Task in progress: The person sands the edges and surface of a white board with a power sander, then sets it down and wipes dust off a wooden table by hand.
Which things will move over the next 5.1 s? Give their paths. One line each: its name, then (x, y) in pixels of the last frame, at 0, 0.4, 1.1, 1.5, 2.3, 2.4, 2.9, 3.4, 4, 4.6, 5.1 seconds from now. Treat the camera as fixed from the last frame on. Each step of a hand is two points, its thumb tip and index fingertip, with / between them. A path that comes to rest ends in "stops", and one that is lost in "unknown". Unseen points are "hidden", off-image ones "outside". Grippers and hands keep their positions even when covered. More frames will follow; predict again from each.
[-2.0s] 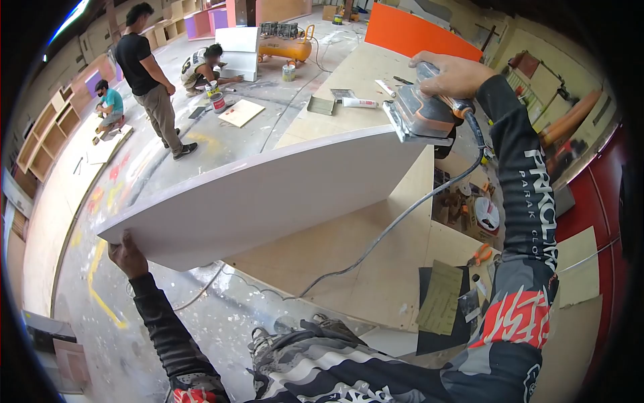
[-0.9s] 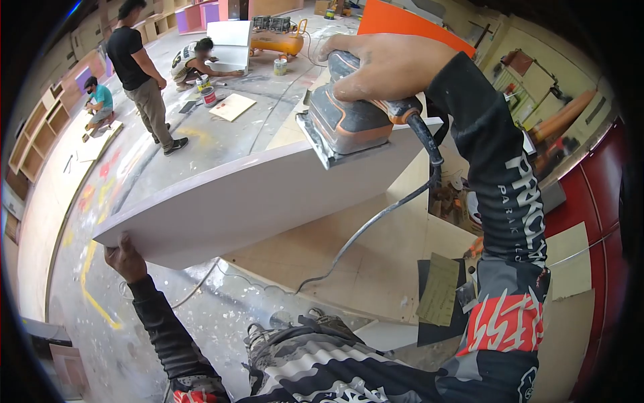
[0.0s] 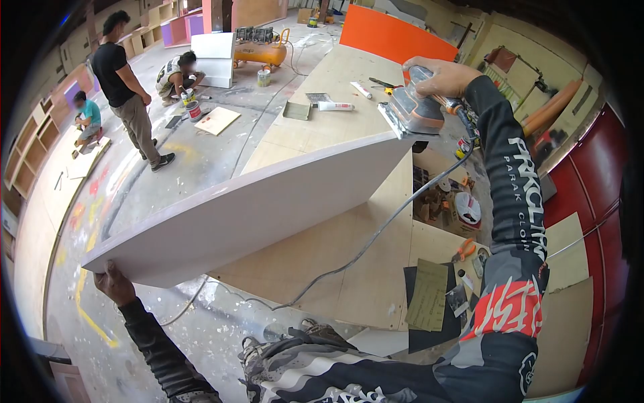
grey and orange corded power sander: (417, 105) (414, 104) (361, 114) (389, 108) (417, 106) (413, 107) (411, 109) (412, 106) (299, 114) (379, 106) (411, 107)
left hand: (105, 261)/(105, 253) (103, 259)/(104, 252) (102, 254)/(104, 248) (104, 254)/(105, 248) (105, 259)/(105, 252) (105, 257)/(106, 252) (107, 263)/(106, 256) (108, 258)/(108, 254) (104, 245)/(104, 240) (104, 255)/(105, 249) (107, 260)/(108, 254)
right hand: (419, 91)/(406, 67) (419, 91)/(403, 65) (366, 89)/(349, 62) (394, 89)/(378, 62) (422, 93)/(407, 67) (420, 93)/(404, 67) (415, 95)/(398, 70) (420, 93)/(404, 67) (291, 87)/(278, 56) (380, 86)/(365, 60) (416, 94)/(402, 70)

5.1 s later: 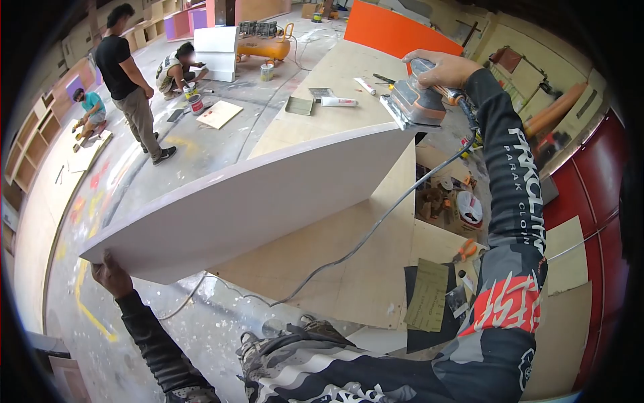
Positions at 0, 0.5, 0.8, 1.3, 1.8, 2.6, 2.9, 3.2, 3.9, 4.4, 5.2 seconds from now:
white rectangular board: (258, 199) (255, 200) (255, 194) (251, 203) (258, 191) (247, 174) (236, 194) (241, 218) (253, 235) (244, 244) (245, 256)
grey and orange corded power sander: (417, 98) (325, 90) (306, 95) (248, 114) (379, 93) (448, 263) (399, 306) (388, 299) (390, 283) (388, 283) (395, 272)
left hand: (103, 249)/(105, 244) (99, 235)/(99, 230) (100, 229)/(100, 223) (104, 229)/(103, 226) (103, 231)/(104, 227) (139, 248)/(148, 244) (142, 263)/(161, 268) (161, 291)/(177, 292) (185, 316)/(190, 317) (244, 324)/(241, 295) (169, 372)/(172, 331)
right hand: (422, 84)/(407, 60) (320, 65)/(307, 40) (292, 62)/(286, 41) (219, 82)/(228, 59) (378, 68)/(365, 44) (464, 272)/(482, 247) (411, 314)/(429, 289) (398, 307)/(417, 284) (398, 290)/(417, 267) (400, 289)/(415, 262) (408, 276)/(423, 249)

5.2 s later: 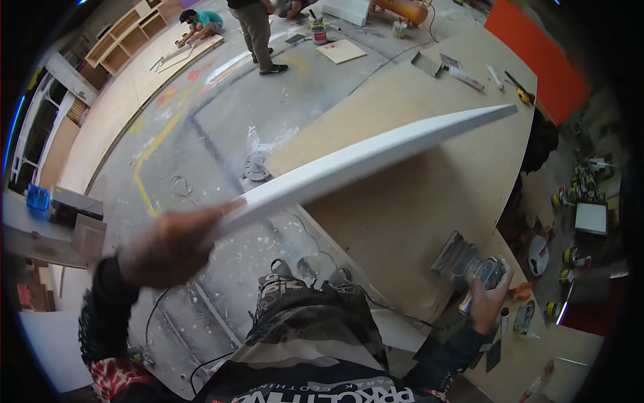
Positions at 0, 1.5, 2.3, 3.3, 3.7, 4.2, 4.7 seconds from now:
white rectangular board: (357, 163) (203, 120) (205, 107) (199, 113) (248, 111) stops
grey and orange corded power sander: (467, 264) outside outside (243, 7) outside (280, 5) (253, 9)
left hand: (204, 249)/(236, 206) (181, 118)/(176, 85) (182, 111)/(178, 74) (178, 119)/(174, 82) (184, 135)/(178, 95) (178, 135)/(172, 95) (177, 132)/(172, 92)
right hand: (476, 275)/(501, 257) outside outside outside outside outside outside

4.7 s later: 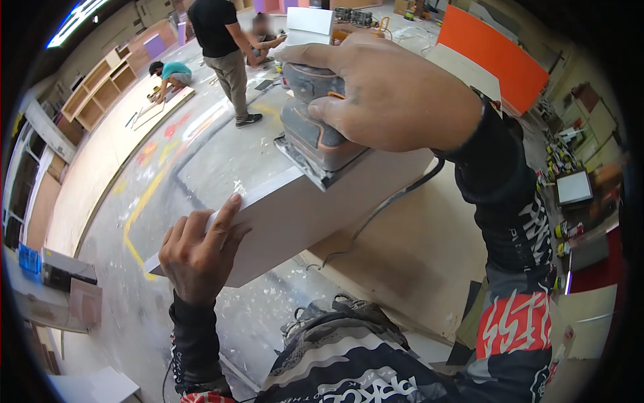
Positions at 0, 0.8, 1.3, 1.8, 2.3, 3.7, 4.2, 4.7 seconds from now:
white rectangular board: (310, 212) (328, 196) (338, 200) (327, 197) (322, 197) (318, 199) (321, 197) (326, 192)
grey and orange corded power sander: (320, 126) (443, 90) (402, 106) (400, 108) (427, 98) (402, 105) (396, 106) (439, 93)
left hand: (238, 231)/(234, 197) (229, 239)/(227, 209) (230, 244)/(226, 217) (231, 248)/(224, 220) (228, 246)/(222, 219) (233, 239)/(226, 213) (228, 238)/(223, 208) (228, 242)/(223, 216)
right hand: (333, 117)/(333, 98) (447, 72)/(441, 44) (408, 85)/(384, 46) (412, 90)/(386, 46) (435, 83)/(419, 49) (418, 91)/(399, 52) (411, 90)/(386, 48) (444, 82)/(434, 51)

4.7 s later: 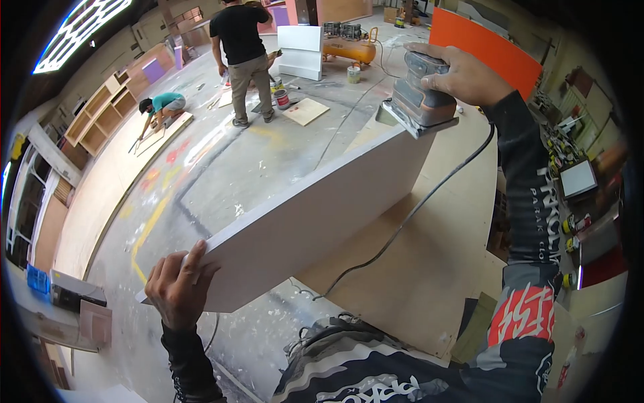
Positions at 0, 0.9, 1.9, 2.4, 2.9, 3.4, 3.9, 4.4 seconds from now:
white rectangular board: (310, 212) (311, 216) (316, 215) (309, 211) (281, 220) (239, 231) (227, 227) (227, 234)
grey and orange corded power sander: (424, 94) (427, 96) (414, 96) (438, 89) (392, 96) (227, 128) (331, 82) (201, 135)
left hand: (213, 268)/(203, 241) (210, 274)/(202, 248) (211, 270)/(202, 246) (208, 269)/(198, 245) (206, 258)/(195, 232) (199, 238)/(186, 204) (200, 232)/(186, 199) (200, 231)/(177, 202)
right hand: (428, 81)/(413, 49) (431, 81)/(418, 48) (417, 80)/(400, 45) (444, 74)/(434, 45) (406, 78)/(387, 45) (232, 103)/(212, 62) (334, 61)/(316, 26) (203, 105)/(188, 60)

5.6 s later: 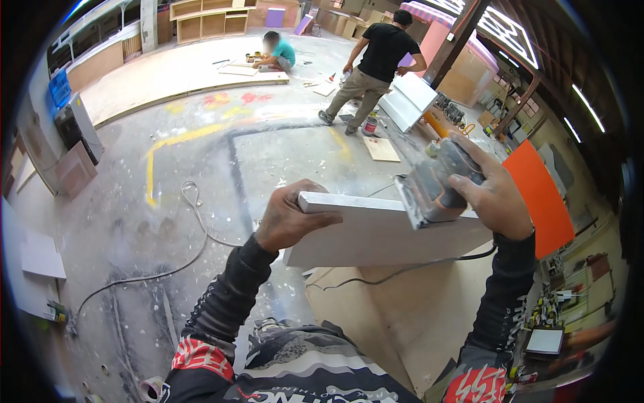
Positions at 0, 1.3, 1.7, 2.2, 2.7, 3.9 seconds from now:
white rectangular board: (387, 234) (368, 235) (374, 228) (374, 233) (358, 232) (362, 233)
grey and orange corded power sander: (437, 187) (396, 176) (465, 188) (385, 169) (344, 167) (341, 169)
right hand: (457, 179)/(455, 139) (417, 161)/(412, 118) (477, 176)/(481, 150) (408, 158)/(408, 118) (361, 147)/(361, 105) (362, 153)/(367, 105)

